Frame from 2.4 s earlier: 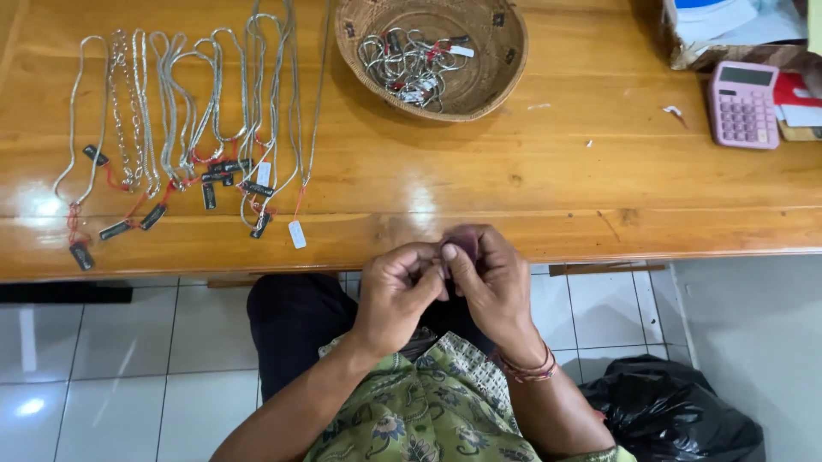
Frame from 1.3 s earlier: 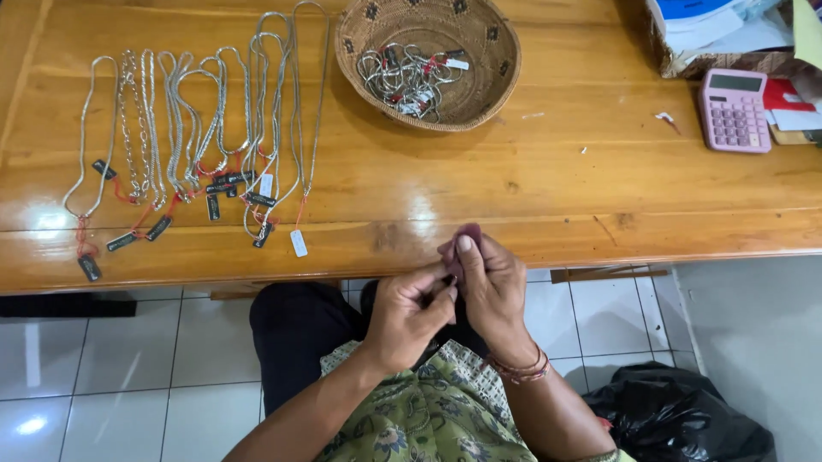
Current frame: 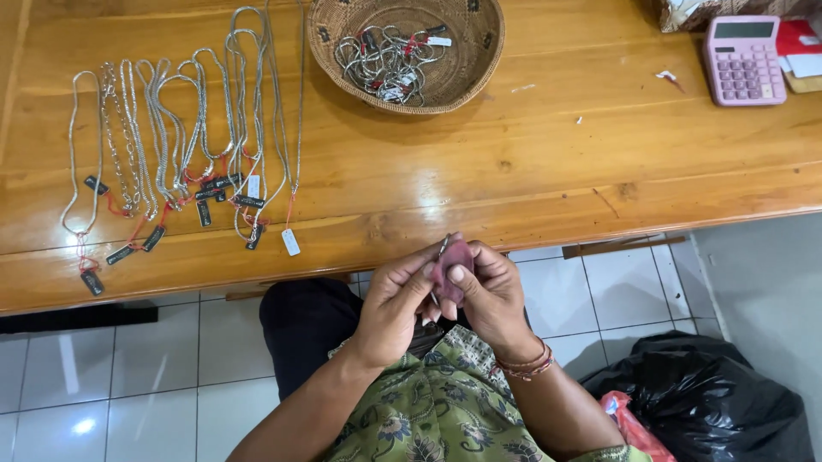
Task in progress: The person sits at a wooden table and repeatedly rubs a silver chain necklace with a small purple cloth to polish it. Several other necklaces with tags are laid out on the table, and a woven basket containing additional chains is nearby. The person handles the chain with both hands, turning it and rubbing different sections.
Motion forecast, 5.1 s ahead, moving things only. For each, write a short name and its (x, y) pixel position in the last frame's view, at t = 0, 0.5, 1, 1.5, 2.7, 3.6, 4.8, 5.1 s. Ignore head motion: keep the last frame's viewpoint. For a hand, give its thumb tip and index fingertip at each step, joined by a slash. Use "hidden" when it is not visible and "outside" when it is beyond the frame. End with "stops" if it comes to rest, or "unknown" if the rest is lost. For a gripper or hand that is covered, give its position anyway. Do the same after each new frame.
small purple polishing cloth: (453, 267) (454, 274) (452, 276) (449, 287) (462, 299) (428, 311) (442, 295) (443, 297)
silver chain necklace with tags: (438, 263) (450, 264) (449, 289) (423, 255) (430, 261) (418, 256) stops
left hand: (434, 265)/(456, 240) (442, 316)/(465, 237) (449, 325)/(487, 275) (429, 259)/(441, 239) (426, 266)/(447, 259) (429, 267)/(443, 254) (430, 269)/(446, 262) (429, 272)/(448, 261)
right hand: (447, 269)/(443, 273) (450, 274)/(435, 291) (455, 269)/(441, 306) (443, 292)/(430, 309) (461, 300)/(453, 312) (427, 294)/(426, 316) (432, 288)/(426, 310) (435, 289)/(426, 308)

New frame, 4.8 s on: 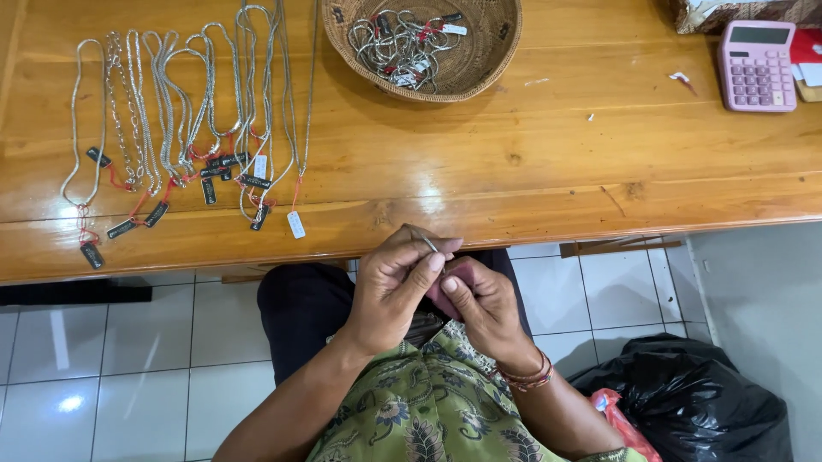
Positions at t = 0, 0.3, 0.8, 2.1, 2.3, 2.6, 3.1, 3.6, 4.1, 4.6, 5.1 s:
small purple polishing cloth: (451, 284) (451, 286) (492, 247) (459, 250) (458, 248) (451, 257) (465, 246) (462, 249) (447, 261) (458, 254) (467, 248)
silver chain necklace with tags: (429, 244) (429, 246) (412, 240) (427, 282) (448, 271) (451, 268) (456, 262) (455, 263) (450, 269) (445, 275) (455, 274)
left hand: (443, 255)/(459, 249) (442, 259)/(461, 249) (425, 245)/(443, 238) (439, 272)/(424, 260) (449, 274)/(449, 282) (450, 268)/(447, 292) (450, 270)/(451, 293) (445, 263)/(450, 283) (444, 275)/(445, 289) (441, 279)/(446, 292) (439, 276)/(446, 298)
right hand: (441, 276)/(433, 298) (444, 277)/(433, 296) (502, 236)/(479, 242) (469, 246)/(463, 251) (469, 242)/(465, 248) (457, 259)/(452, 267) (474, 244)/(472, 255) (469, 244)/(463, 251) (450, 265)/(449, 272) (461, 258)/(462, 269) (480, 247)/(483, 263)

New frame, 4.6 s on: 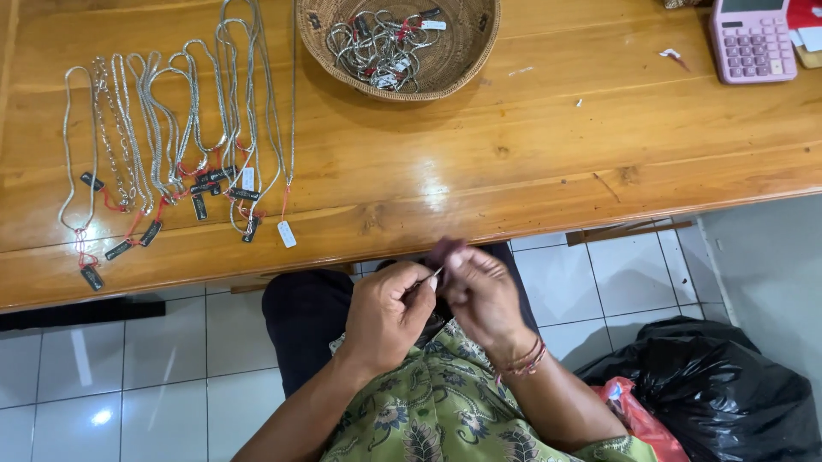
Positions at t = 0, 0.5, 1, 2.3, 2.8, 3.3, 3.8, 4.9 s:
small purple polishing cloth: (447, 252) (455, 245) (484, 235) (465, 250) (448, 256) (452, 243) (456, 236) (427, 179)
silver chain necklace with tags: (434, 273) (443, 272) (459, 266) (444, 279) (434, 279) (437, 276) (424, 278) (400, 140)
left hand: (429, 278)/(435, 290) (425, 275)/(435, 297) (444, 283)/(449, 300) (434, 280)/(440, 293) (424, 290)/(430, 287) (420, 296)/(418, 310) (406, 301)/(399, 318) (384, 125)/(385, 148)
right hand: (451, 255)/(453, 266) (469, 243)/(473, 258) (497, 237)/(489, 240) (472, 248)/(466, 263) (454, 256)/(452, 269) (470, 244)/(470, 253) (473, 234)/(474, 243) (410, 172)/(416, 194)

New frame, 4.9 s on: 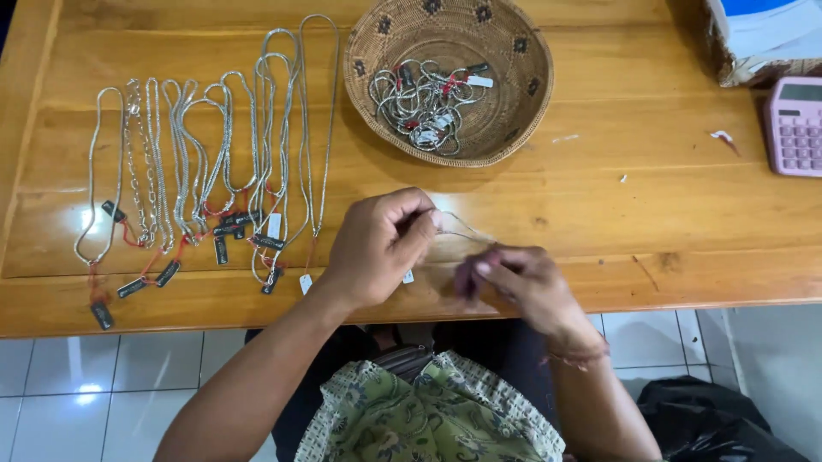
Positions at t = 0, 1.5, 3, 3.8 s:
small purple polishing cloth: (473, 273) (485, 254) (393, 240) (421, 199)
silver chain necklace with tags: (450, 231) (415, 250) (326, 150) (337, 159)
left hand: (435, 216)/(433, 239) (387, 222)/(375, 269) (273, 62)/(283, 67) (334, 76)/(335, 86)
right hand: (456, 265)/(460, 287) (481, 246)/(482, 276) (412, 263)/(405, 247) (429, 207)/(418, 203)

